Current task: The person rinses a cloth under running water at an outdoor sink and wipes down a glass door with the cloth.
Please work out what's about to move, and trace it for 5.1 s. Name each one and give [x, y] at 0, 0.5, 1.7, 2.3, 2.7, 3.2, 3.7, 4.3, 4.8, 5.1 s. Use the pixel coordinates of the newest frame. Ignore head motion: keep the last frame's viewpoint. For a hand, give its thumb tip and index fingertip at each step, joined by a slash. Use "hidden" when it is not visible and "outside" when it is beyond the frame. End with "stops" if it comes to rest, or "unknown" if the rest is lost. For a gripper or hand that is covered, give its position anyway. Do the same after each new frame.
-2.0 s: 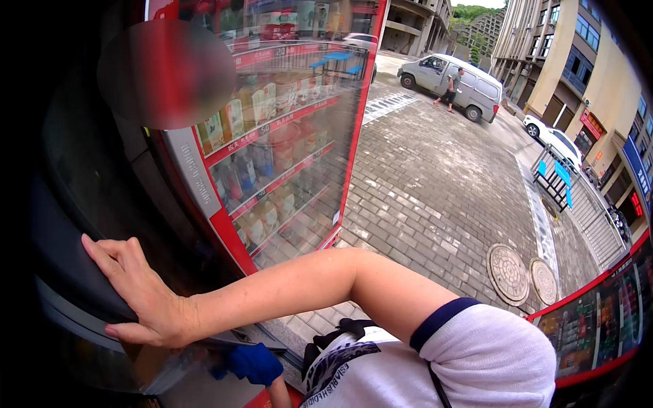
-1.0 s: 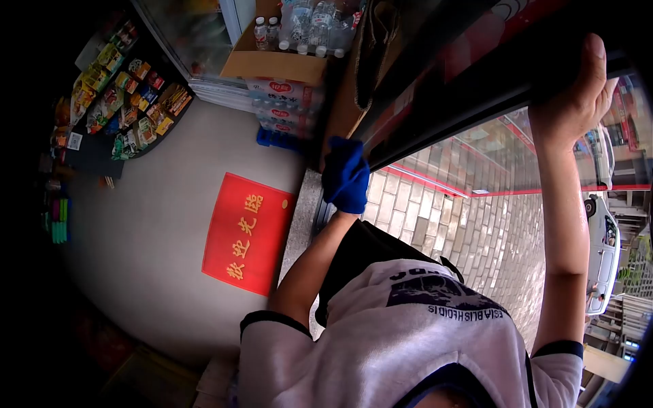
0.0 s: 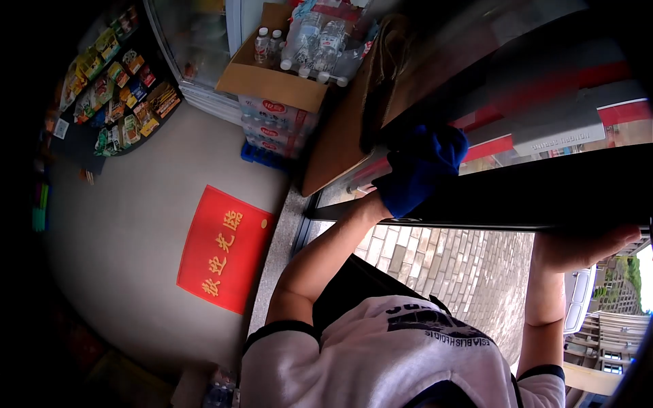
blue cloth: [421, 168] [373, 192] [628, 232] [597, 147] hidden hidden hidden hidden [426, 283] [438, 216]
black-framed sliding glass door: [500, 143] [488, 159] hidden hidden hidden hidden hidden hidden hidden hidden
left hand: [422, 166]/[424, 149] [369, 172]/[366, 169] [610, 298]/[604, 302] [633, 175]/[635, 171] unknown
right hand: [628, 235]/[605, 162] [629, 307]/[607, 207] outside/[586, 385] unknown

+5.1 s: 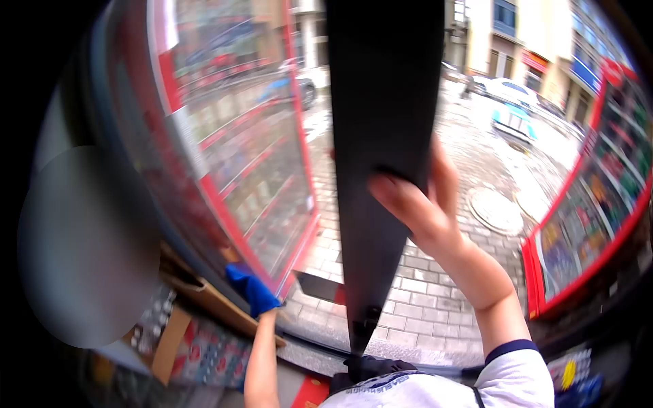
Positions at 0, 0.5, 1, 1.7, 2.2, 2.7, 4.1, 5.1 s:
blue cloth: [252, 291] [179, 230] [326, 324] [362, 318] [335, 357] [270, 331] [290, 341] [358, 359]
black-framed sliding glass door: [255, 163] [270, 296] [321, 303] [311, 316] [314, 310] [327, 302] [341, 296] [335, 282]
left hand: [256, 278]/[238, 269] [191, 193]/[168, 168] [353, 319]/[342, 312] [378, 324]/[372, 312] [329, 358]/[326, 357] [288, 326]/[278, 323] [288, 343]/[283, 337] [354, 350]/[364, 345]
right hand: [380, 183]/[382, 132] [422, 203]/[416, 170] [474, 284]/[456, 254] [458, 301]/[449, 266] [401, 331]/[418, 296] [432, 324]/[451, 291] [462, 325]/[480, 288] [500, 310]/[512, 284]

